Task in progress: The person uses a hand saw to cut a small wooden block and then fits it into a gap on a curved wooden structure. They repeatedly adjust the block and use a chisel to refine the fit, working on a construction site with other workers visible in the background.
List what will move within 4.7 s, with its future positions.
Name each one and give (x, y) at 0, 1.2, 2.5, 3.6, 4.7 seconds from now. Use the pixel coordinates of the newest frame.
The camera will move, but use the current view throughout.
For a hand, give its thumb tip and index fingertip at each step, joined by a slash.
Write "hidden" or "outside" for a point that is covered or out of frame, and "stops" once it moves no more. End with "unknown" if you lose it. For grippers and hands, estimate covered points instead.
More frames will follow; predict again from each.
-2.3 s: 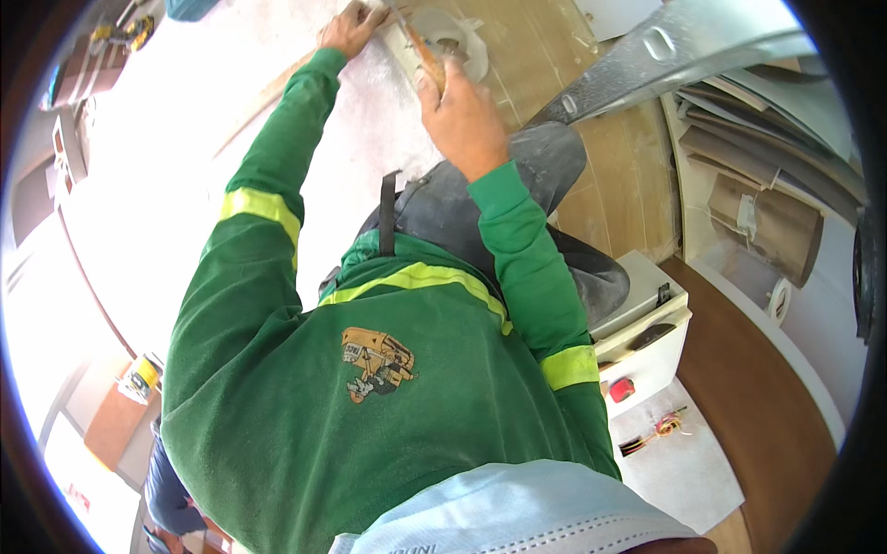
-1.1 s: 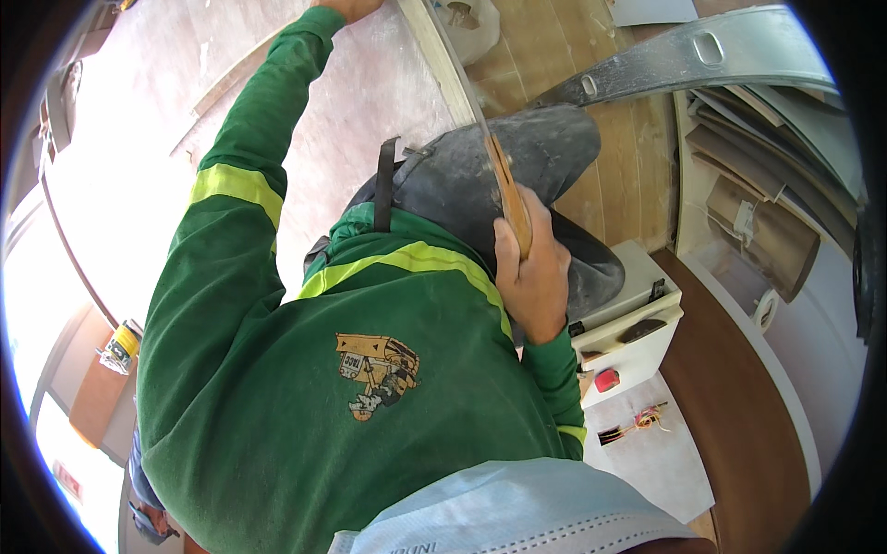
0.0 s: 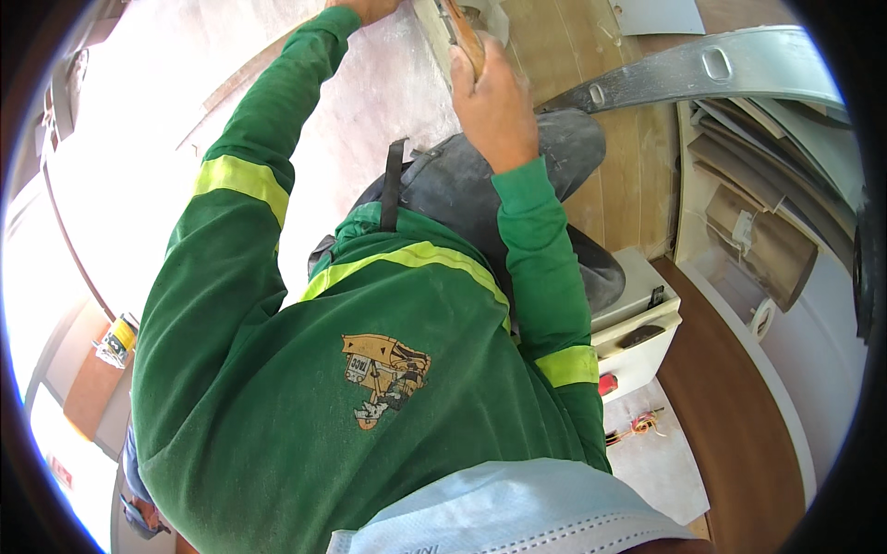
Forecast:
hand saw with wooden handle: (445, 8) (465, 54) (475, 86) (455, 25) (454, 22)
right hand: (456, 60)/(479, 43) (479, 133)/(500, 108) (497, 179)/(518, 146) (468, 93)/(489, 73) (463, 84)/(483, 65)

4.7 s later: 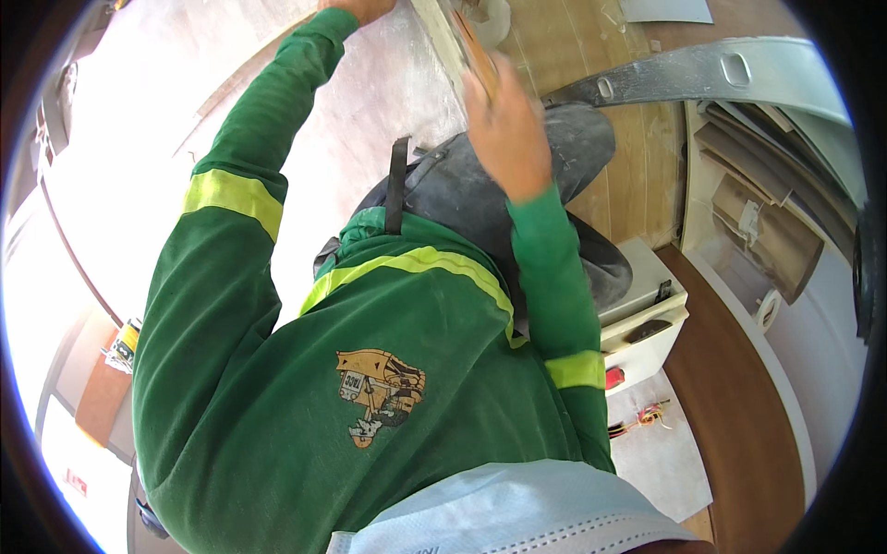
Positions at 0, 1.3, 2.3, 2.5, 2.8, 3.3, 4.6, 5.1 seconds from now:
hand saw with wooden handle: (456, 17) (484, 96) outside (478, 74) (465, 48) (502, 125) (468, 58) (471, 82)
long thin wooden strip: (263, 55) (251, 65) (261, 57) (254, 63) (251, 65) (254, 60) (263, 57) (284, 42)
right hand: (468, 83)/(488, 62) (508, 201)/(529, 165) (452, 39)/(476, 22) (501, 174)/(522, 139) (493, 138)/(510, 108) (523, 225)/(545, 187) (487, 150)/(508, 124) (492, 178)/(517, 148)

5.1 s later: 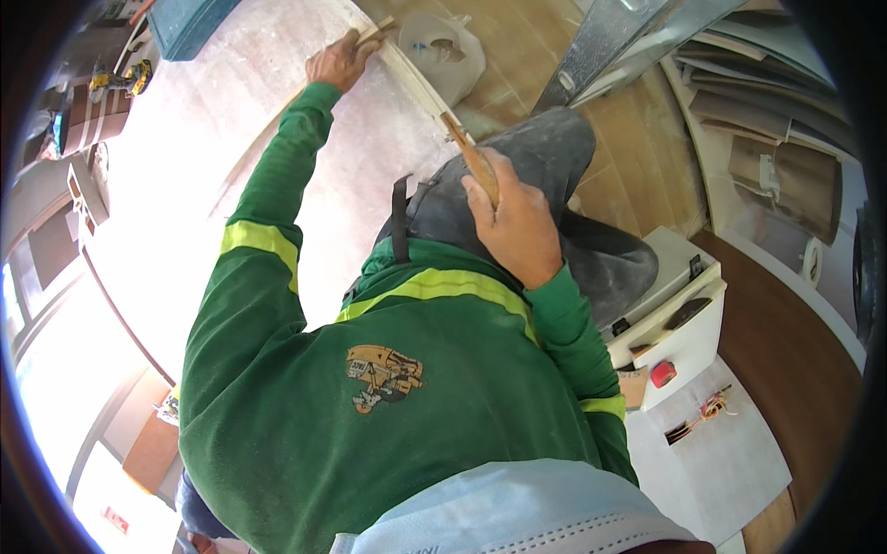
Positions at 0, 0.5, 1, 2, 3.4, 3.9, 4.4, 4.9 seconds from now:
hand saw with wooden handle: (437, 108) (449, 130) (419, 69) (306, 101) stops
long thin wooden strip: (286, 109) (291, 90) (285, 96) (219, 137) (219, 134) (217, 149) stops
small wooden block: hidden hidden (392, 25) hidden hidden (575, 197) (598, 213) (603, 178)
left hand: (377, 42)/(358, 39) (388, 34)/(376, 27) (385, 42)/(368, 30) (236, 79)/(241, 76) (247, 76)/(249, 76) (412, 105)/(418, 77) (584, 238)/(599, 209) (593, 173)/(609, 158)
right hand: (469, 183)/(486, 152) (473, 225)/(495, 185) (444, 135)/(460, 109) (351, 176)/(332, 145) outside (572, 196)/(571, 183) (590, 202)/(588, 196) (620, 206)/(612, 190)

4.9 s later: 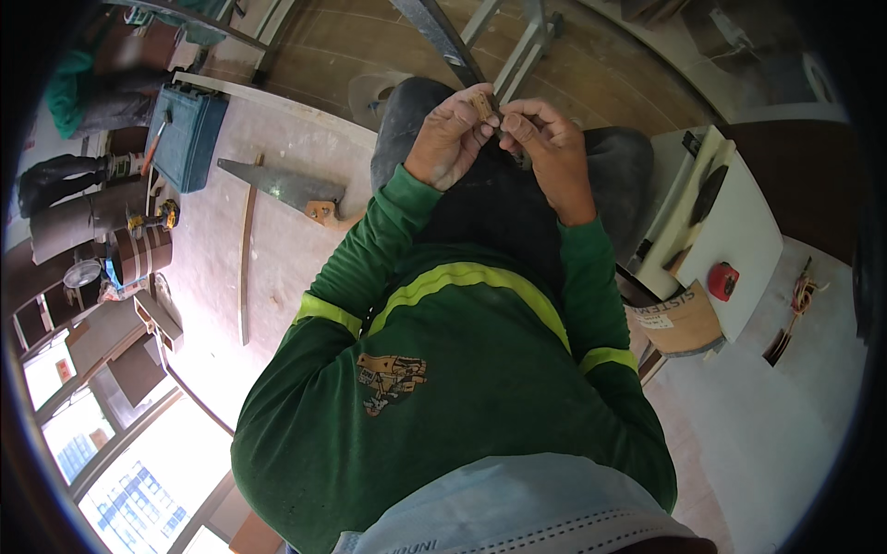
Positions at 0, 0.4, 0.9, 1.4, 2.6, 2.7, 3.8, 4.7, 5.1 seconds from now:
small wooden block: (482, 105) (499, 102) (524, 105) (518, 120) (523, 119) (523, 120) hidden (830, 255) hidden
left hand: (462, 107)/(487, 89) (474, 102)/(497, 103) (502, 89)/(522, 98) (500, 102)/(516, 111) (504, 113)/(518, 106) (507, 117)/(517, 107) (547, 122)/(546, 108) (545, 96)/(538, 97) (744, 107)/(740, 106)
right hand: (510, 116)/(502, 110) (509, 119)/(507, 89) (534, 108)/(529, 92) (535, 107)/(525, 112) (550, 120)/(547, 121) (544, 123)/(543, 122) (551, 79)/(551, 86) (832, 256)/(827, 257) unknown

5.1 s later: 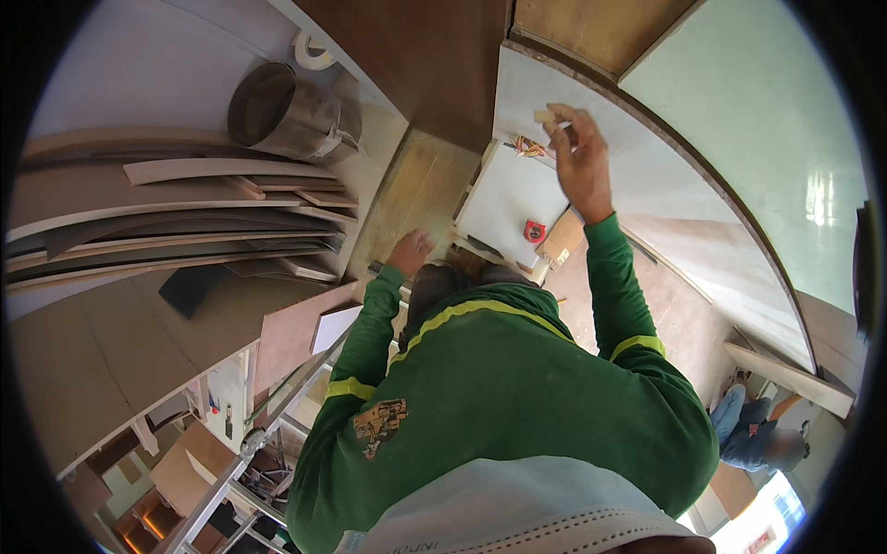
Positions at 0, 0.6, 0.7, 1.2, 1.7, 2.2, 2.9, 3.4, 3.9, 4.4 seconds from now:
small wooden block: (545, 118) (539, 47) (539, 49) (521, 47) (526, 47) (529, 49) (512, 52) (519, 58) (513, 53) (515, 51)
left hand: (432, 248)/(428, 237) (479, 131)/(485, 117) (489, 103)/(494, 87) (518, 69)/(521, 53) (518, 71)/(522, 55) (521, 73)/(525, 56) (508, 65)/(508, 50) (509, 65)/(506, 56) (508, 63)/(502, 57) (505, 56)/(504, 48)
right hand: (553, 127)/(551, 113) (546, 53)/(552, 43) (549, 56)/(554, 45) (538, 50)/(536, 35) (544, 53)/(538, 37) (545, 48)/(539, 34) (518, 56)/(525, 47) (548, 60)/(564, 54) (544, 57)/(559, 51) (542, 46)/(554, 42)

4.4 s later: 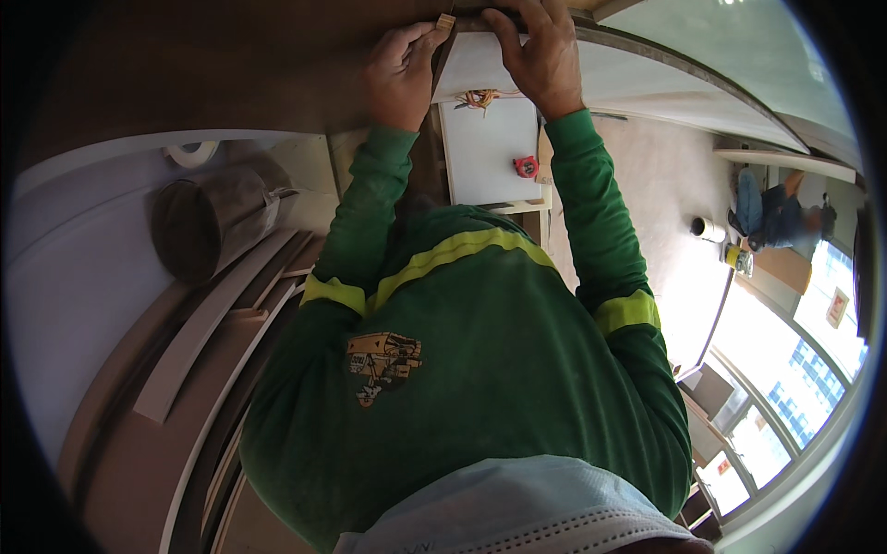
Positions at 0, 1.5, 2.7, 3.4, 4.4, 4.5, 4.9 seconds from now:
left hand: (438, 35)/(428, 25) (428, 30)/(431, 26) (434, 33)/(445, 30) (439, 38)/(455, 34) (426, 27)/(450, 31) (430, 29)/(450, 29) (438, 23)/(459, 24)
right hand: (496, 10)/outside (479, 35)/outside (493, 148)/(506, 139) (465, 244)/(478, 234) (457, 243)/(472, 231) (451, 241)/(466, 229) (441, 231)/(457, 218)

